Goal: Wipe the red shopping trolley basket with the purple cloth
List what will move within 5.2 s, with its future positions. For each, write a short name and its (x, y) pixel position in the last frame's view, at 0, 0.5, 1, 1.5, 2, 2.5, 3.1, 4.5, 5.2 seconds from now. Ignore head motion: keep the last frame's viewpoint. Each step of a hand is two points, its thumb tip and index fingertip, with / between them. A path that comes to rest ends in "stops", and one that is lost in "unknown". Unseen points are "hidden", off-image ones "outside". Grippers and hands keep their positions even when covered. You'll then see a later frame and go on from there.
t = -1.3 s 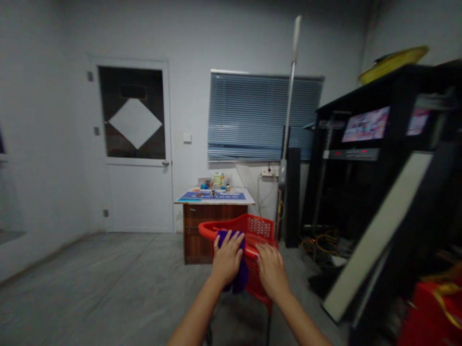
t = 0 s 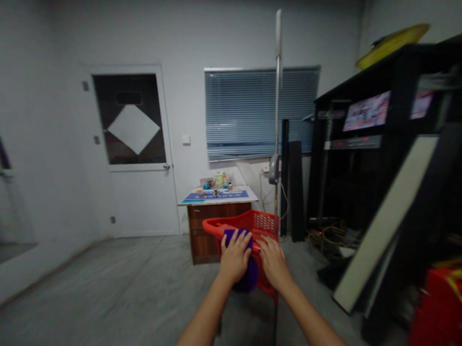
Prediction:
purple cloth: (241, 262) (238, 259) (238, 258) (237, 258) (239, 261) (242, 264) (238, 261) (230, 263) (234, 262)
left hand: (247, 248)/(251, 233) (246, 245)/(249, 231) (244, 243)/(247, 230) (245, 243)/(248, 230) (246, 245)/(250, 233) (248, 249)/(252, 235) (243, 246)/(248, 232) (232, 247)/(238, 233) (240, 248)/(243, 236)
right hand: (262, 249)/(256, 240) (266, 250)/(263, 235) (263, 249)/(260, 237) (262, 246)/(260, 232) (262, 248)/(259, 234) (261, 248)/(259, 234) (260, 249)/(257, 236) (247, 252)/(245, 237) (246, 252)/(245, 237)

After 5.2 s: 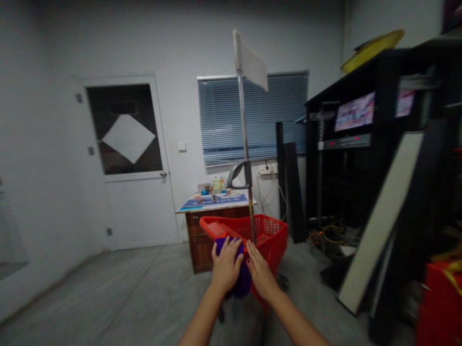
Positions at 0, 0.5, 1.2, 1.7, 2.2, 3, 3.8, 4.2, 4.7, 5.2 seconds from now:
purple cloth: (235, 269) (232, 271) (213, 276) (211, 274) (206, 279) (197, 279) (196, 272) (198, 267) (197, 264) (197, 262)
red shopping trolley: (253, 251) (253, 251) (250, 255) (254, 253) (256, 260) (253, 262) (254, 262) stops
left hand: (240, 254)/(243, 241) (236, 254)/(240, 243) (213, 254)/(218, 244) (221, 260)/(224, 244) (210, 258)/(210, 241) (202, 260)/(202, 244) (205, 258)/(209, 244) (211, 250)/(215, 235) (208, 243)/(210, 228) (206, 238)/(209, 223)
right hand: (246, 258)/(245, 242) (258, 251)/(258, 239) (241, 263)/(240, 248) (237, 263)/(235, 247) (225, 268)/(225, 251) (219, 270)/(217, 252) (219, 273)/(217, 253) (217, 276)/(217, 254) (217, 276)/(216, 254) (216, 272)/(217, 250)

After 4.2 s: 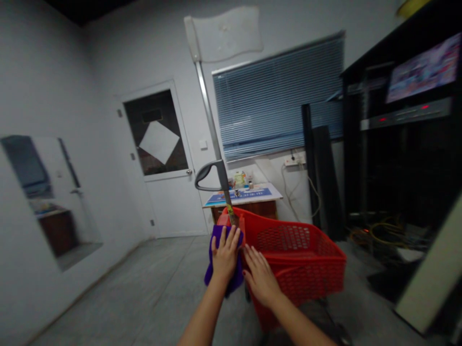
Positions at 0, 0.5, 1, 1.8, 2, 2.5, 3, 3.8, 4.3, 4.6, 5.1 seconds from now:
purple cloth: (225, 259) (224, 257) (224, 255) (219, 238) (220, 226) (221, 227) (223, 230) (224, 237) (224, 241) (224, 240) (223, 247)
left hand: (237, 244)/(240, 230) (233, 238)/(234, 223) (231, 232)/(233, 217) (230, 227)/(235, 214) (228, 223)/(235, 210) (231, 220)/(236, 206) (233, 224)/(240, 211) (233, 233)/(242, 222) (236, 243)/(245, 231) (239, 247)/(246, 235) (240, 253)/(246, 238)
right hand: (245, 270)/(244, 249) (245, 270)/(242, 248) (244, 266)/(243, 244) (241, 264)/(233, 242) (243, 265)/(231, 244) (242, 263)/(230, 242) (245, 266)/(232, 243) (250, 275)/(237, 252) (252, 278)/(239, 255) (256, 280)/(242, 256) (260, 280)/(245, 256)

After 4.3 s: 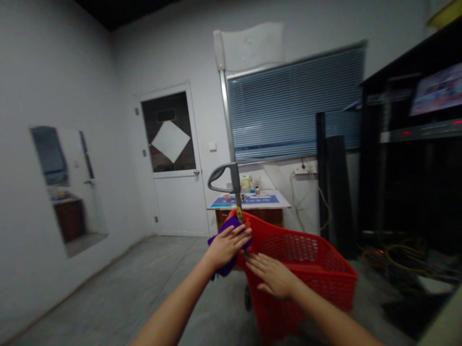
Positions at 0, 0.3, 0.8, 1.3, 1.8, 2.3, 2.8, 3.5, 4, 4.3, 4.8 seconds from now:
purple cloth: (230, 246) (229, 245) (227, 253) (236, 283) (238, 284) (239, 289) (241, 290) (242, 300) (243, 284) (237, 283) (241, 288)
red shopping trolley: (293, 272) (293, 274) (292, 274) (291, 273) (289, 273) (289, 278) (288, 281) (287, 283) (286, 281) (286, 283) (285, 287)
left hand: (242, 250)/(251, 239) (244, 255)/(252, 243) (245, 261)/(252, 246) (251, 267)/(254, 250) (252, 267)/(254, 251) (251, 267)/(252, 251) (255, 272)/(253, 254) (251, 279)/(256, 264) (245, 261)/(249, 247) (246, 263)/(250, 255) (254, 270)/(254, 256)

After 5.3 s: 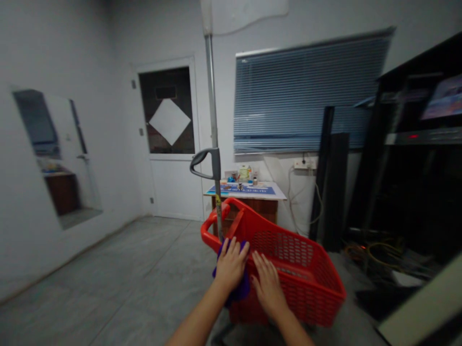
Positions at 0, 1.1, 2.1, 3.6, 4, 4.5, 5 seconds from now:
purple cloth: (233, 272) (237, 271) (237, 280) (240, 280) (238, 280) (241, 281) (248, 287)
left hand: (247, 256)/(249, 243) (249, 256)/(251, 243) (243, 255)/(246, 243) (248, 262)/(255, 249) (247, 260)/(252, 248) (249, 261)/(253, 249) (254, 265)/(259, 253)
right hand: (254, 275)/(253, 254) (251, 273)/(251, 255) (252, 278)/(255, 255) (257, 279)/(261, 257) (256, 280)/(260, 257) (257, 279)/(261, 258) (266, 282)/(269, 262)

